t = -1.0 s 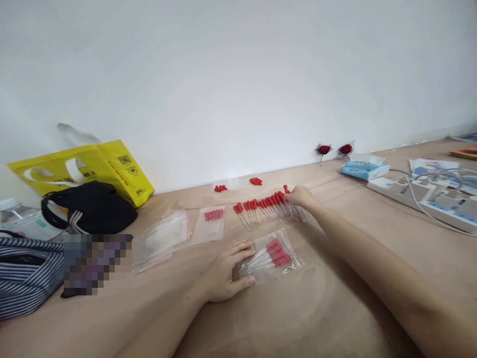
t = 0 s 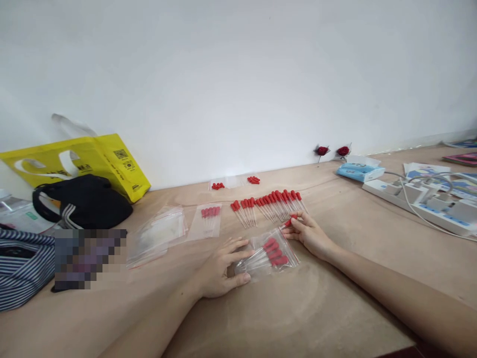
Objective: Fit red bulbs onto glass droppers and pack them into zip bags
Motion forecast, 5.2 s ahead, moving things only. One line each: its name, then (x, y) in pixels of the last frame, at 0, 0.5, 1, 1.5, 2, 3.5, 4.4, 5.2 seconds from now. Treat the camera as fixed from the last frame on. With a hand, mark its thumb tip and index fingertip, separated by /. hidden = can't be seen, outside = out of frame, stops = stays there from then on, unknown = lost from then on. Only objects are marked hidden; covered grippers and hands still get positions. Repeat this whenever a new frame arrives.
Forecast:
clear zip bag: (267, 256) (265, 253) (264, 253) (263, 252) (250, 262) (202, 222) stops
clear zip bag: hidden hidden hidden hidden hidden hidden (179, 223) (255, 260)
glass dropper with red bulb: (282, 228) (269, 241) (260, 241) hidden hidden hidden hidden hidden
left hand: (249, 279)/(257, 254) (248, 277)/(254, 246) (248, 276)/(254, 246) (250, 278)/(254, 247) (259, 250)/(250, 224) (203, 212)/(190, 203) (181, 217)/(186, 215) (251, 281)/(261, 252)
right hand: (289, 218)/(292, 218) (280, 235)/(281, 233) (272, 234)/(271, 242) (278, 241)/(289, 246) (270, 240)/(273, 242) (275, 234)/(275, 229) (276, 235)/(275, 230) (283, 260)/(282, 263)

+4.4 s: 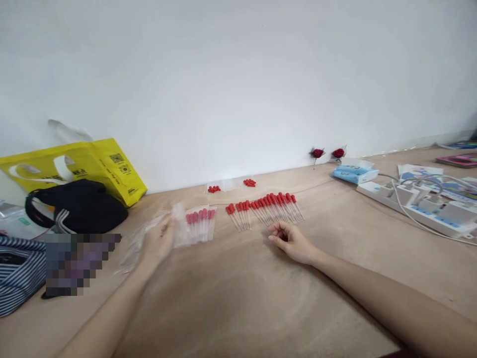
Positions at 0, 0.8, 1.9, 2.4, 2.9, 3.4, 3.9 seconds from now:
clear zip bag: (173, 227) (247, 264) (253, 258) (256, 256) stops
glass dropper with red bulb: hidden hidden hidden hidden hidden (279, 198) (288, 224)
left hand: (175, 221)/(181, 218) (243, 285)/(254, 256) (241, 265)/(246, 241) (242, 275)/(246, 247) (241, 276)/(247, 249) (241, 276)/(247, 249) (244, 279)/(250, 250)
right hand: (269, 238)/(269, 233) (275, 264)/(274, 267) (281, 296)/(259, 274) (274, 244)/(265, 229) (273, 201)/(278, 202) (276, 194)/(279, 201) (287, 216)/(296, 204)

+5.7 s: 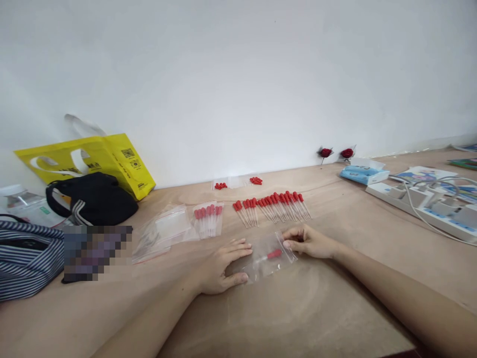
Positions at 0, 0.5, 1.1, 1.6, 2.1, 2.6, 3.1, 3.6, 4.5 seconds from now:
glass dropper with red bulb: hidden hidden (293, 200) (303, 223) (300, 226) (273, 239) (265, 247) (268, 254) (268, 254)
right hand: (283, 245)/(281, 250) (294, 197)/(293, 197) (290, 185)/(291, 190) (314, 203)/(311, 207) (310, 208)/(308, 211) (283, 233)/(285, 233) (272, 232)/(278, 238) (291, 211)/(291, 213) (290, 191)/(288, 193)

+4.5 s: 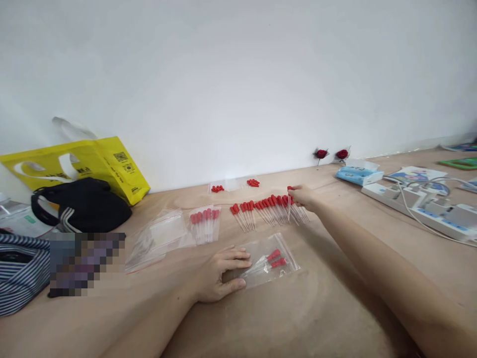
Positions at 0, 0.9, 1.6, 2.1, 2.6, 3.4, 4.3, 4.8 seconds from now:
glass dropper with red bulb: (289, 203) (290, 227) (264, 258) (265, 259) (265, 259) (265, 259) hidden hidden
glass dropper with red bulb: hidden hidden hidden (284, 204) (292, 202) (282, 234) (263, 254) (263, 254)
left hand: (244, 286)/(254, 267) (245, 282)/(255, 255) (246, 283)/(254, 255) (246, 285)/(254, 258) (245, 285)/(255, 257) (246, 283)/(254, 252) (246, 284)/(255, 256) (246, 285)/(254, 256)
right hand: (287, 194)/(286, 195) (296, 219)/(300, 217) (280, 242)/(284, 250) (281, 196)/(279, 199) (298, 185)/(297, 186) (293, 221)/(297, 223) (280, 201)/(280, 203) (276, 192)/(277, 195)

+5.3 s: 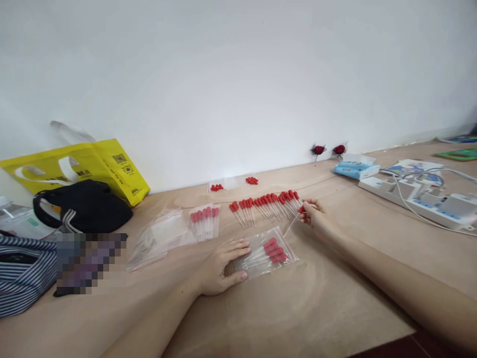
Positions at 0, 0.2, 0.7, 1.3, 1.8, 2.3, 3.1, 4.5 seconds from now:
clear zip bag: (266, 254) (266, 254) (264, 251) (263, 252) (264, 252) (257, 256) (205, 220) (203, 223)
glass dropper with red bulb: (294, 220) (289, 221) (269, 236) (260, 243) hidden hidden hidden hidden
right hand: (302, 203)/(304, 204) (299, 205)/(303, 208) (276, 226)/(280, 227) (269, 233)/(266, 241) (279, 230)/(282, 235) (273, 236)/(279, 239) (282, 226)/(283, 222) (291, 216)/(289, 216)

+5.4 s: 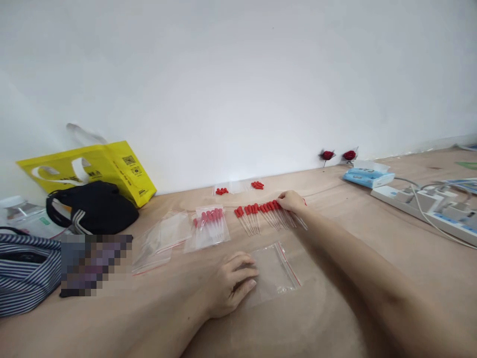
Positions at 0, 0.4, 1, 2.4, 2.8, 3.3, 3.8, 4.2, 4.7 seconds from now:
clear zip bag: (268, 271) (268, 271) (271, 266) (275, 265) (275, 265) (275, 265) (275, 265) (273, 263) (271, 267)
glass dropper with red bulb: (285, 212) (303, 213) (283, 262) (275, 274) stops
glass dropper with red bulb: hidden hidden hidden hidden (304, 210) (304, 202) (300, 231) (285, 246) (271, 265)
left hand: (253, 282)/(261, 278) (250, 294)/(259, 269) (249, 296)/(259, 259) (251, 297)/(260, 272) (252, 299)/(259, 272) (251, 299)/(259, 272) (252, 298)/(260, 271) (253, 297)/(259, 265) (252, 297)/(259, 266)
right hand: (278, 201)/(278, 203) (302, 192)/(302, 197) (292, 238)/(295, 237) (293, 228)/(294, 234) (298, 205)/(304, 210) (301, 199)/(302, 205) (296, 224)/(302, 215) (292, 237)/(290, 235) (284, 260)/(285, 265)

